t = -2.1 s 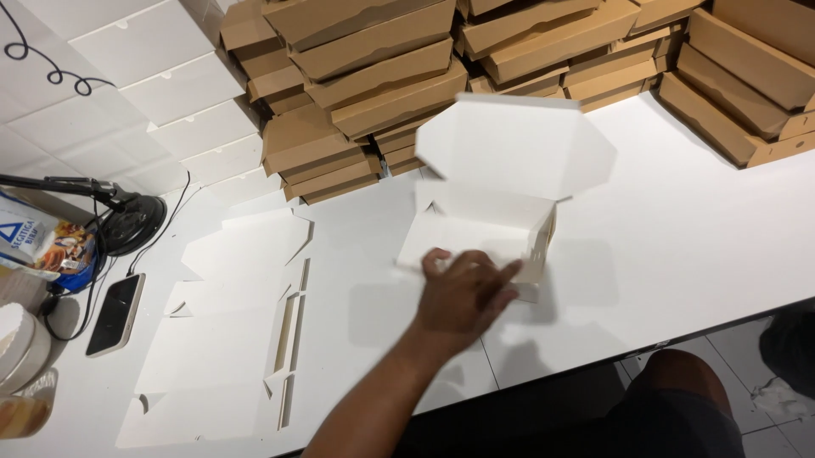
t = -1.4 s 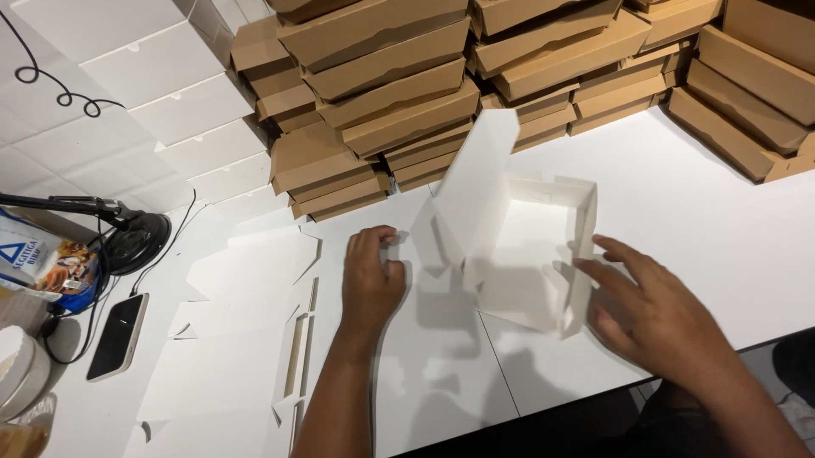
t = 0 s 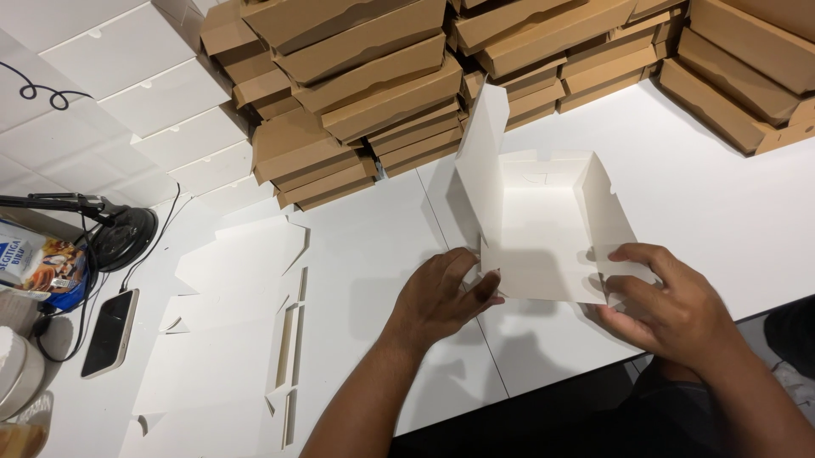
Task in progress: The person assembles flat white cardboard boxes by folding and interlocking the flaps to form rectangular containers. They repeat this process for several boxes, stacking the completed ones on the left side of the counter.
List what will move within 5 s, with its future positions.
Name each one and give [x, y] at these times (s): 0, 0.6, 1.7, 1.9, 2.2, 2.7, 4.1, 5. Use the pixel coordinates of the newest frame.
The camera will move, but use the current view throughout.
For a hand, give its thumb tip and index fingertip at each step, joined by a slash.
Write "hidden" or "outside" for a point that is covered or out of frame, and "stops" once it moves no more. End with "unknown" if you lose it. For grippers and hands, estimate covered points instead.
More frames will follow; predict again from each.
white cardboard box: [537, 229] [533, 224] [489, 214] [487, 216] [480, 216] [475, 212] [481, 223] [458, 212]
left hand: [502, 283]/[495, 275] [504, 286]/[489, 288] [483, 264]/[478, 265] [494, 269]/[478, 274] [492, 272]/[480, 267] [452, 271]/[478, 252] [436, 276]/[430, 303] [372, 201]/[315, 170]
right hand: [603, 302]/[618, 290] [586, 292]/[595, 278] [543, 291]/[551, 275] [538, 265]/[563, 262] [528, 263]/[545, 256] [532, 259]/[527, 254] [547, 192]/[534, 192] [535, 165]/[525, 158]

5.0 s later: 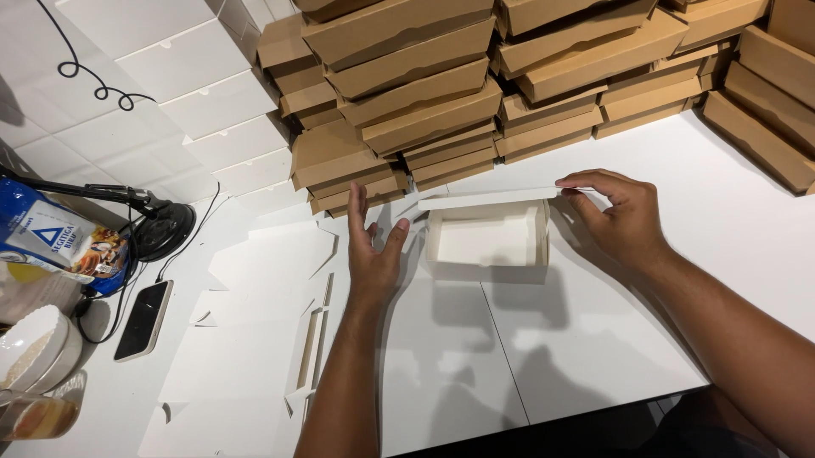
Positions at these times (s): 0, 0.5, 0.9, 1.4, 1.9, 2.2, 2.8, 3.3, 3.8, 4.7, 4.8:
white cardboard box: [488, 234] [493, 231] [488, 236] [486, 235] [489, 240] [489, 237] [485, 240] [482, 266] [471, 259] stops
left hand: [405, 218]/[351, 184] [432, 255]/[430, 220] [427, 244]/[435, 230] [429, 247]/[430, 225] [446, 264]/[440, 231] [451, 266]/[444, 231] [421, 245]/[429, 225] [405, 239]/[425, 230] [454, 257]/[422, 222] [444, 255]/[398, 223] [447, 254]/[401, 221]
right hand: [569, 193]/[560, 186] [568, 239]/[552, 201] [561, 219]/[545, 199] [549, 247]/[542, 204] [552, 261]/[544, 212] [548, 261]/[537, 216] [532, 308]/[529, 227] [509, 316]/[509, 258] [484, 319]/[477, 282] [521, 265]/[528, 197] [531, 242]/[520, 202]

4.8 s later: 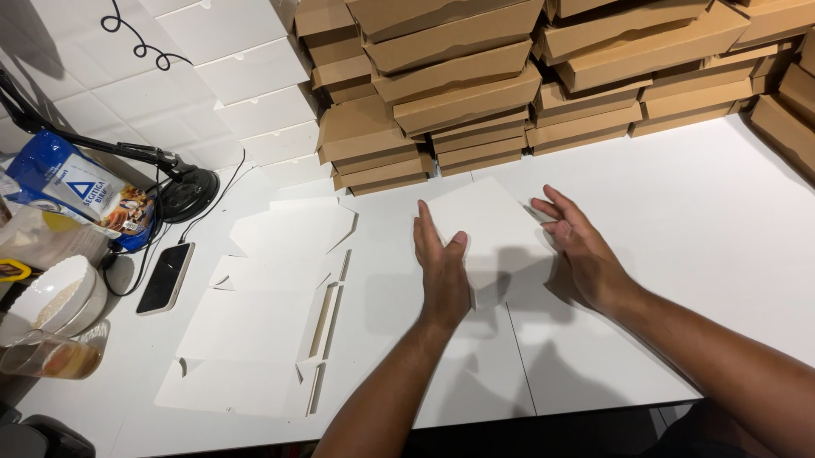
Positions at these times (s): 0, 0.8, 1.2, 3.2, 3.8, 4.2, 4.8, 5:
white cardboard box: [490, 238] [496, 243] [461, 215] outside hidden hidden hidden hidden
white cardboard box: [260, 302] [260, 302] [260, 302] [260, 302] [260, 302] [257, 310] [243, 285] [238, 289]
left hand: [468, 234]/[423, 199] [453, 225]/[408, 211] [388, 222]/[384, 211] outside [306, 331]/[264, 294] [299, 336]/[285, 319] [194, 313]/[202, 334] [192, 326]/[203, 343]
right hand: [554, 230]/[545, 191] [535, 250]/[523, 205] [601, 205]/[542, 196] [524, 256]/[506, 250] [535, 227]/[506, 241] [543, 224]/[512, 238] stops

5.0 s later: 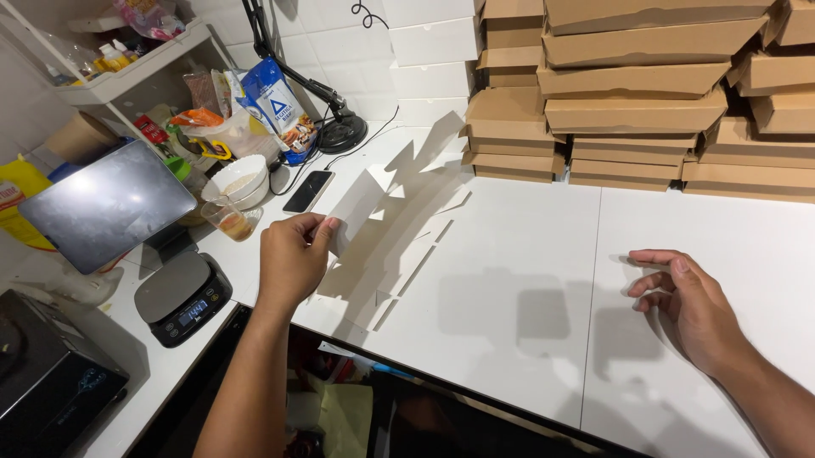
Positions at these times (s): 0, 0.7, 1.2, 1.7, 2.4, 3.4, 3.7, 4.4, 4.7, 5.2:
white cardboard box: [369, 210] [604, 317] [683, 323] [692, 336] [710, 333] [708, 331] [712, 335] [707, 327] [703, 326] [688, 317]
left hand: [334, 221]/[336, 238] [668, 397]/[654, 400] [546, 314]/[506, 268] [541, 331]/[543, 296] [602, 430]/[613, 402] [596, 377]/[614, 389] [604, 359]/[644, 349] [647, 390]/[633, 388] [618, 376]/[600, 383] [630, 388]/[622, 390]
right hand: [675, 256]/[632, 261] outside/[685, 434] outside outside outside/[639, 447] [696, 386]/[696, 361] [698, 395]/[689, 370] [662, 396]/[666, 379] [664, 388]/[669, 383] [643, 391]/[654, 389]

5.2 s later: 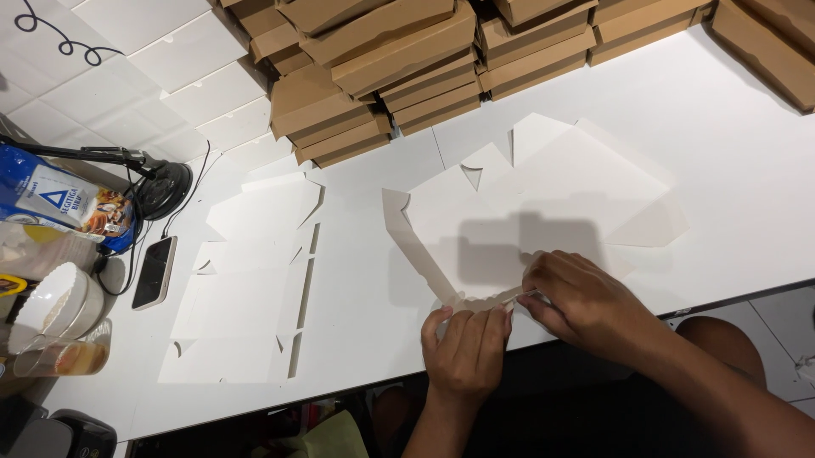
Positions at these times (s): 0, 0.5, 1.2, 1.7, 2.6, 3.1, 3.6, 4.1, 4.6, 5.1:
white cardboard box: [525, 219] [537, 219] [542, 209] [557, 193] [560, 211] [541, 220] [537, 229] [525, 223] [514, 233] [498, 160]
left hand: [505, 309]/[501, 314] [493, 296]/[481, 303] [513, 292]/[524, 284] [448, 292]/[423, 250] [549, 263]/[534, 273] [557, 283]/[568, 268] [515, 311]/[529, 318] [484, 259]/[442, 280] [476, 298]/[457, 250] [453, 216]/[429, 172]
right hand: [522, 300]/[530, 292] [530, 292]/[547, 273] [530, 310]/[522, 280] [620, 302]/[620, 277] [650, 308]/[656, 313] [609, 287]/[615, 301] [706, 312]/[714, 245] [588, 180]/[609, 163] [574, 235]/[589, 201] [572, 161]/[569, 117]

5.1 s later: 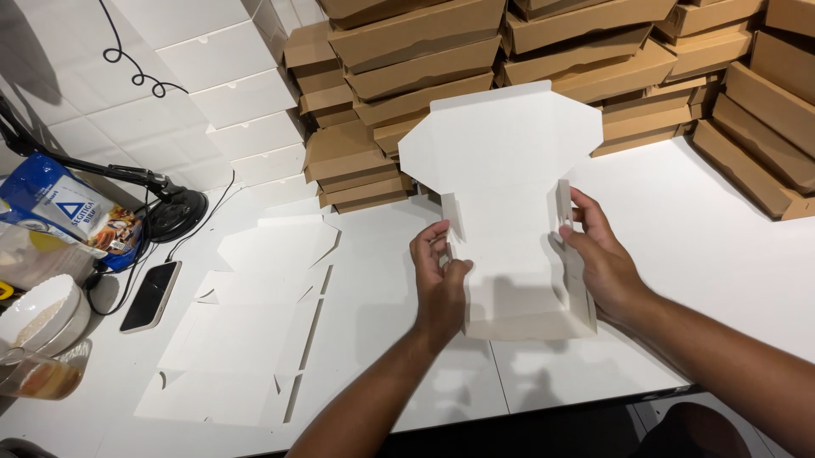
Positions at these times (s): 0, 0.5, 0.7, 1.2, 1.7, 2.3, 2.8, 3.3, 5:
white cardboard box: [509, 223] [485, 207] [487, 213] [481, 223] [481, 228] [486, 225] [487, 224] [482, 209] [466, 218]
left hand: [467, 267]/[447, 226] [450, 251]/[422, 233] [448, 246]/[413, 225] [441, 237]/[415, 222] [424, 223]/[426, 230] [452, 255]/[431, 214] [462, 305]/[431, 222] [435, 256]/[415, 207] [406, 229]/[393, 227]
right hand: [574, 231]/[571, 195] [547, 191]/[533, 191] [555, 188]/[538, 189] [533, 200]/[527, 221] [537, 194]/[533, 224] [547, 198]/[530, 188] [546, 204]/[535, 197] [533, 231]/[527, 204] unknown

